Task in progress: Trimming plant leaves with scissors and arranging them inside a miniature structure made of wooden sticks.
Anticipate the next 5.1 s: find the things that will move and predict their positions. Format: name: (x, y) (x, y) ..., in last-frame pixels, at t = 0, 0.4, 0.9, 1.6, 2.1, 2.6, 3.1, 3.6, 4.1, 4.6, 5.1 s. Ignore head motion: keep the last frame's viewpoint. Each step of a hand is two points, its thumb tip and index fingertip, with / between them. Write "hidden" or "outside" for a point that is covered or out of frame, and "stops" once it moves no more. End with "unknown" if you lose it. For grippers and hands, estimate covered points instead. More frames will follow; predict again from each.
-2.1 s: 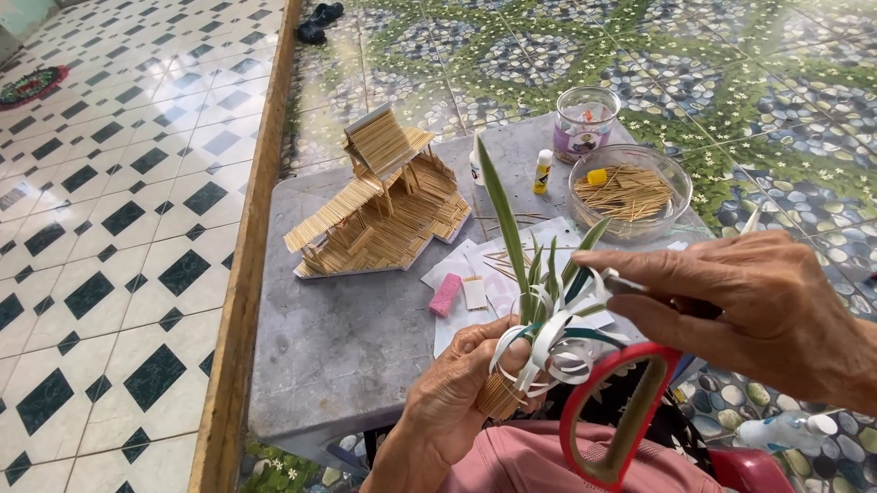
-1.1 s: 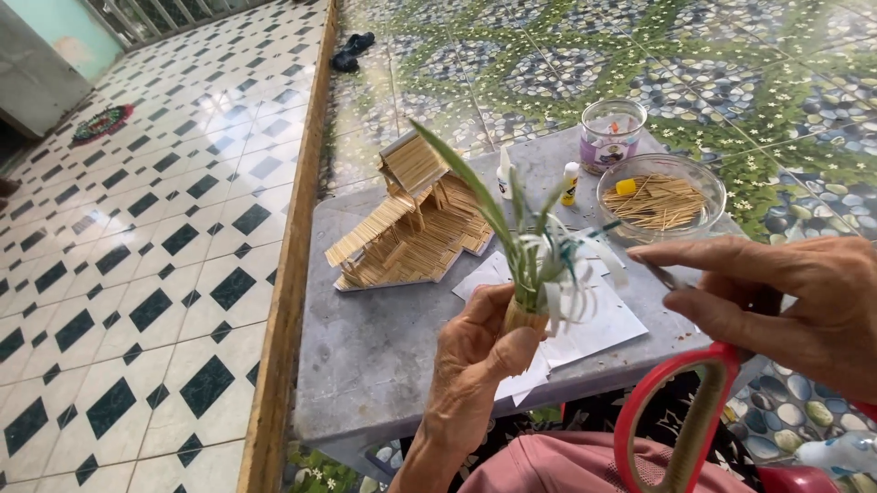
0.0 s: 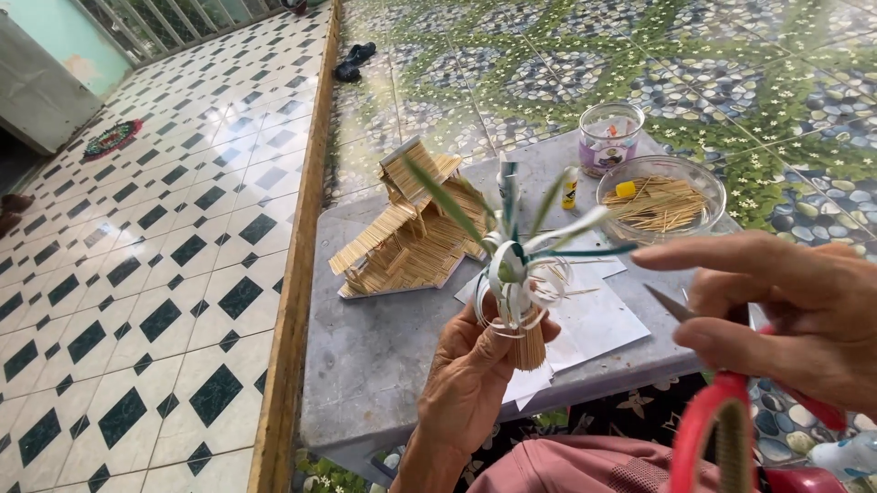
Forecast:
small stick vase with green leaves and white ribbons: (518, 290) (531, 290) (537, 301) (544, 302) (540, 303) (519, 296) (491, 282) (506, 290) (518, 298) (526, 299) (537, 303)
red-handled scissors: (733, 363) (694, 366) (697, 334) (679, 322) (737, 295) (750, 314) (762, 344) (688, 352) (655, 341) (650, 330) (680, 316)
left hand: (504, 325)/(523, 297) (510, 321)/(536, 303) (508, 318)/(540, 303) (529, 335)/(547, 334) (525, 335)/(544, 333) (519, 337)/(527, 317) (476, 318)/(500, 290) (487, 326)/(519, 297) (504, 330)/(538, 321) (527, 350)/(544, 333) (534, 346)/(549, 332)
right hand: (682, 336)/(641, 250) (636, 344)/(600, 272) (630, 323)/(587, 257) (628, 325)/(588, 276) (690, 291)/(648, 223) (707, 297)/(668, 240) (710, 311)/(671, 263) (628, 343)/(575, 275) (601, 338)/(563, 263) (592, 319)/(553, 264) (635, 324)/(585, 247)

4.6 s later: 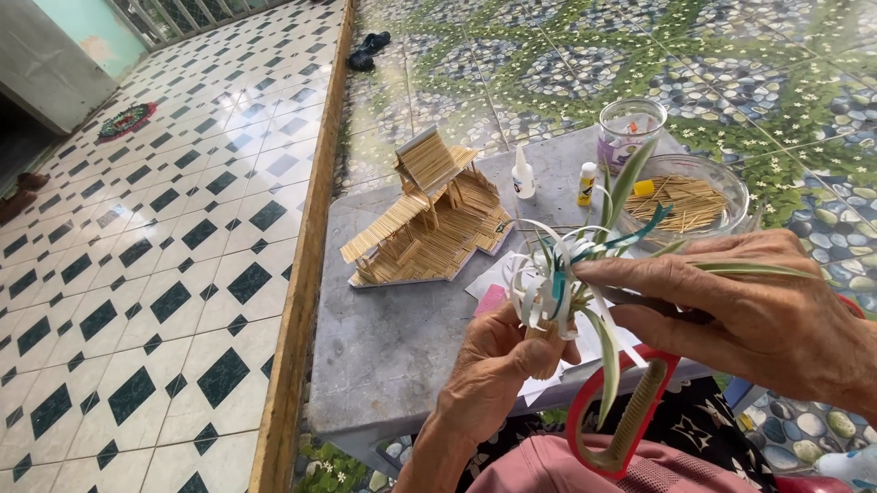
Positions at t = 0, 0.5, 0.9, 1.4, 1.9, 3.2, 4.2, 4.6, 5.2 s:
red-handled scissors: (685, 329) (718, 316) (781, 335) (728, 339) (713, 346) (738, 304) (710, 331) (697, 333) (682, 325)
left hand: (552, 345)/(566, 328) (557, 342)/(572, 327) (551, 328)/(566, 323) (549, 325)/(560, 316) (560, 343)/(564, 304) (558, 334)/(561, 324) (541, 323)/(560, 316) (545, 324)/(558, 329) (548, 328)/(559, 329)
right hand: (622, 316)/(584, 257) (668, 323)/(620, 242) (730, 337)/(677, 285) (641, 333)/(595, 266) (644, 341)/(587, 273) (680, 298)/(622, 222) (636, 324)/(591, 270) (628, 329)/(583, 268) (619, 324)/(580, 274)

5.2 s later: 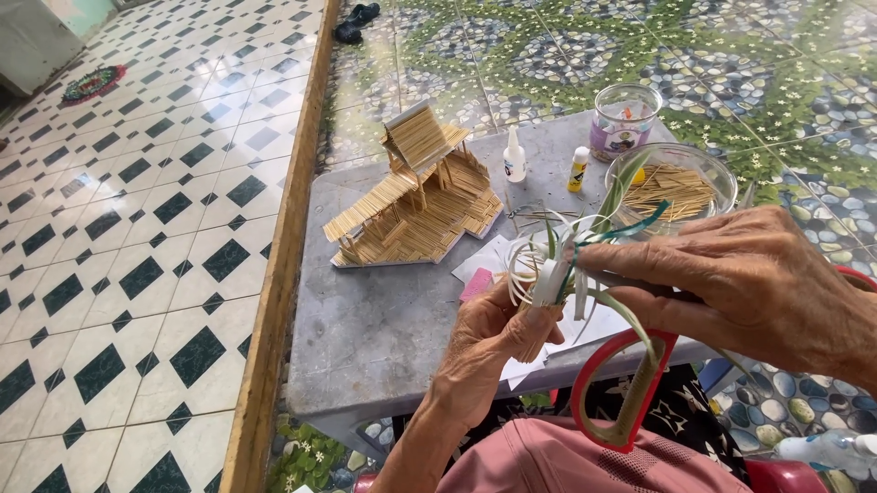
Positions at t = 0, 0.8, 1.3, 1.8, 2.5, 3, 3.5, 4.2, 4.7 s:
small stick vase with green leaves and white ribbons: (551, 279) (542, 292) (533, 293) (531, 291) (468, 246) (398, 227) (486, 255) (550, 291) (556, 294)
red-handled scissors: (685, 308) (664, 319) (660, 311) (698, 292) (770, 360) (670, 425) (701, 378) (707, 340) (696, 333)
left hand: (544, 309)/(554, 311) (527, 307)/(536, 292) (525, 310)/(526, 294) (521, 306)/(525, 289) (471, 295)/(473, 240) (388, 260)/(417, 220) (479, 297)/(514, 254) (528, 315)/(578, 292) (524, 318)/(567, 305)
right hand: (618, 307)/(582, 253) (604, 317)/(576, 262) (607, 312)/(578, 250) (670, 300)/(616, 220) (734, 313)/(714, 265) (637, 381)/(616, 354) (646, 346)/(625, 289) (628, 314)/(607, 226) (618, 309)/(597, 231)

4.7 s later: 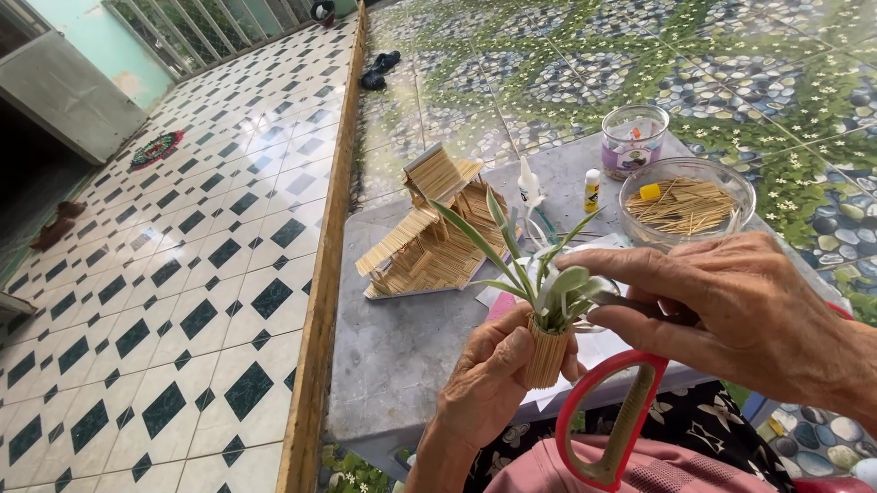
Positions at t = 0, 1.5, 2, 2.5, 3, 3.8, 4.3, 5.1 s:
red-handled scissors: (671, 340) (668, 335) (719, 311) (715, 333) (695, 358) (675, 351) (671, 347) (661, 345)
left hand: (523, 334)/(566, 322) (533, 332)/(565, 310) (536, 333)/(567, 313) (530, 343)/(564, 312) (526, 340)/(561, 313) (522, 339)/(546, 323) (527, 332)/(556, 315) (543, 342)/(554, 323)
right hand: (604, 322)/(577, 255) (617, 326)/(592, 264) (671, 305)/(636, 218) (660, 327)/(613, 264) (625, 347)/(581, 285) (613, 354)/(579, 286) (607, 347)/(577, 288) (601, 339)/(565, 285)

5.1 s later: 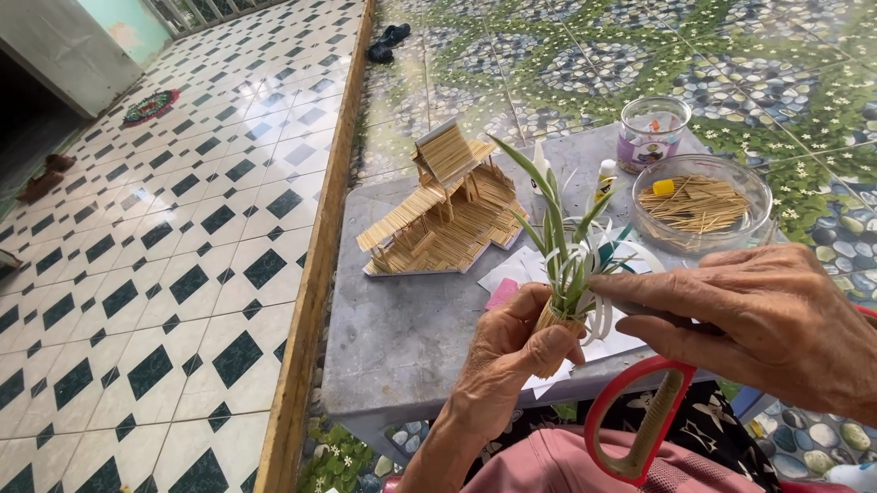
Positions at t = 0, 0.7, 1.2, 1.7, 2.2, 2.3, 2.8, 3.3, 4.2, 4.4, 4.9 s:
small stick vase with green leaves and white ribbons: (565, 294) (556, 294) (551, 295) (542, 295) (539, 293) (539, 292) (537, 293) (536, 289) (441, 248) (390, 242) (402, 230)
red-handled scissors: (699, 342) (680, 346) (675, 346) (664, 351) (666, 348) (671, 344) (705, 327) (731, 312) (743, 383) (722, 401) (761, 380)
left hand: (569, 331)/(576, 312) (550, 316)/(562, 310) (558, 324)/(562, 307) (553, 319)/(559, 304) (546, 323)/(560, 307) (545, 322)/(558, 304) (544, 326)/(556, 309) (540, 322)/(548, 309) (416, 280)/(458, 261) (379, 269)/(422, 247) (426, 269)/(437, 252)
right hand: (629, 332)/(598, 273) (620, 338)/(585, 279) (616, 341)/(581, 282) (603, 346)/(569, 290) (609, 344)/(568, 281) (613, 335)/(578, 279) (666, 326)/(621, 259) (683, 308)/(652, 234) (702, 349)/(680, 308) (692, 368)/(674, 335) (742, 336)/(728, 309)

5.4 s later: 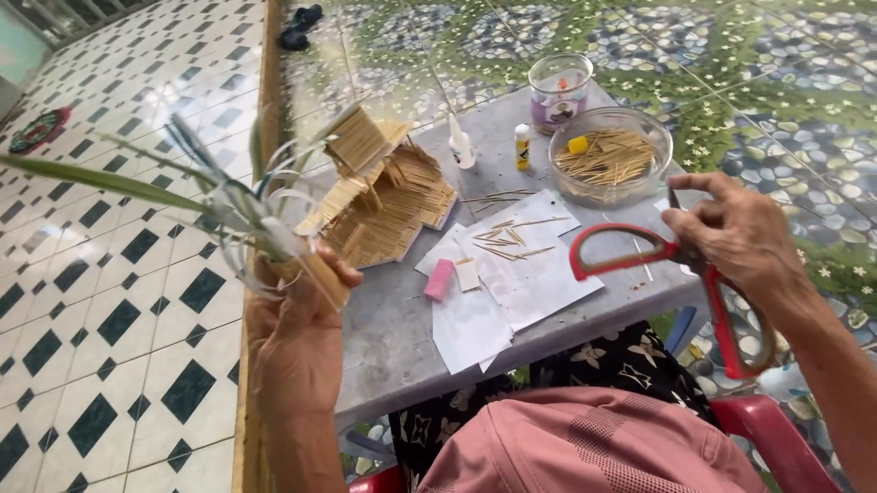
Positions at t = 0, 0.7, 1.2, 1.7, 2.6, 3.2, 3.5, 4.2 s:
small stick vase with green leaves and white ribbons: (267, 236) (281, 243) (250, 248) (326, 228) (347, 225) stops
red-handled scissors: (692, 256) (642, 231) (626, 237) stops
left hand: (304, 279)/(282, 223) (316, 283)/(307, 256) (291, 274)/(273, 251) (362, 248)/(343, 240) (377, 245)/(359, 243) stops
right hand: (668, 219)/(672, 184) (631, 221)/(646, 196) (625, 224)/(641, 194) (617, 240)/(617, 210) (609, 246)/(614, 220) (611, 246)/(617, 219) (617, 244)/(619, 219) (610, 246)/(617, 220)

